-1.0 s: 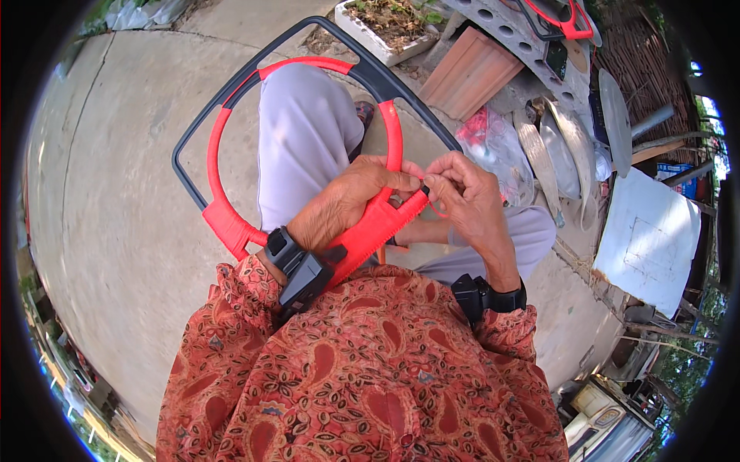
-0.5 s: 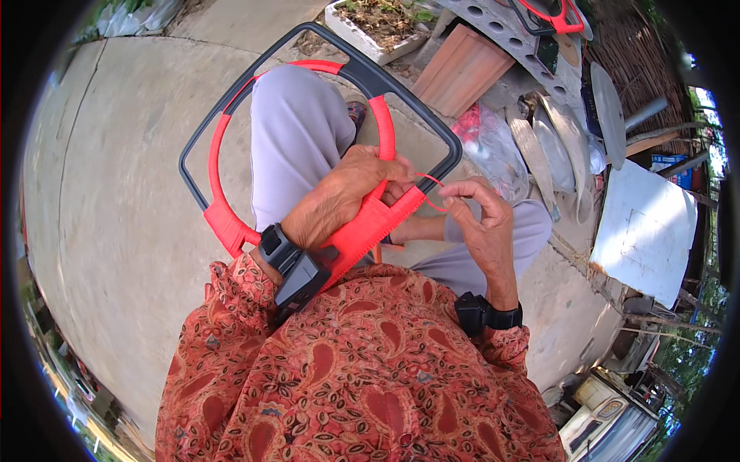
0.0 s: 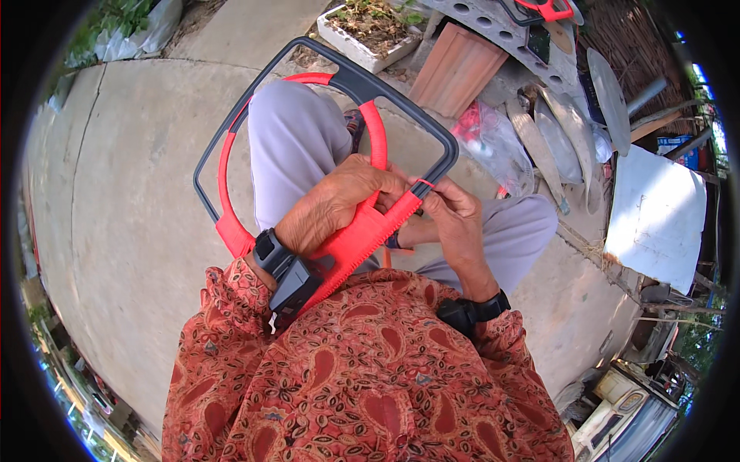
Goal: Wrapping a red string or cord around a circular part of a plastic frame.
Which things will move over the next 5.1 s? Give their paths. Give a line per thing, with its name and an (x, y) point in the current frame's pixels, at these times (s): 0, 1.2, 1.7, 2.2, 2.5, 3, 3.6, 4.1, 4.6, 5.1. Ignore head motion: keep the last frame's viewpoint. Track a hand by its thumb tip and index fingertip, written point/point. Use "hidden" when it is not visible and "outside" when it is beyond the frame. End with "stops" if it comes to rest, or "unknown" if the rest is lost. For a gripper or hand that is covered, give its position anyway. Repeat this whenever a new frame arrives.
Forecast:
thin red string: (424, 184) (414, 203) (422, 208) (412, 177) (409, 175) (402, 163) (407, 184) (414, 190) (420, 189) (428, 191)
left hand: (405, 192)/(403, 187) (403, 198)/(403, 186) (407, 190)/(398, 193) (406, 182)/(408, 178) (402, 177)/(406, 169) (404, 169)/(402, 168) (401, 173)/(402, 171) (404, 180)/(407, 176) (410, 181)/(413, 188) (421, 188)/(421, 191)
right hand: (421, 192)/(415, 189) (444, 208)/(434, 208) (450, 210)/(443, 210) (426, 164)/(428, 162) (423, 166)/(423, 167) (449, 169)/(447, 159) (418, 171)/(408, 171) (430, 194)/(421, 192) (434, 187)/(430, 199) (435, 195)/(433, 206)

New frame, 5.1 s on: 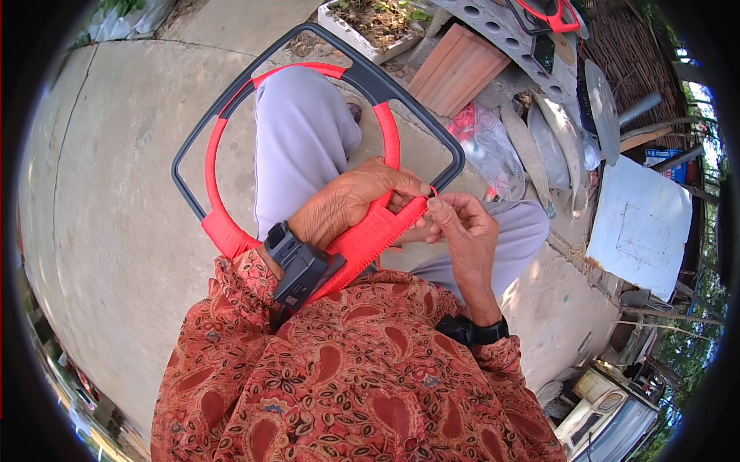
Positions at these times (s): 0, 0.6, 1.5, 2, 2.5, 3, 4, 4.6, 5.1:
black plastic frame with red-wrapped ring: (375, 225) (386, 227) (393, 233) (390, 230) (388, 231) (392, 231) (389, 241) (388, 233) (382, 222)
thin red string: (434, 192) (448, 197) (452, 206) (449, 204) (447, 202) (451, 201) (451, 221) (456, 211) (461, 191)
left hand: (426, 189)/(425, 191) (438, 195)/(439, 197) (443, 198)/(446, 206) (439, 199)/(440, 202) (437, 200)/(438, 200) (439, 200)/(440, 201) (449, 198)/(445, 203) (441, 196)/(439, 197) (437, 164)/(439, 186)
right hand: (441, 197)/(437, 208) (451, 206)/(452, 209) (461, 218)/(455, 218) (459, 221)/(462, 223) (450, 212)/(453, 211) (456, 211)/(454, 206) (464, 232)/(461, 231) (472, 214)/(465, 209) (481, 189)/(474, 184)

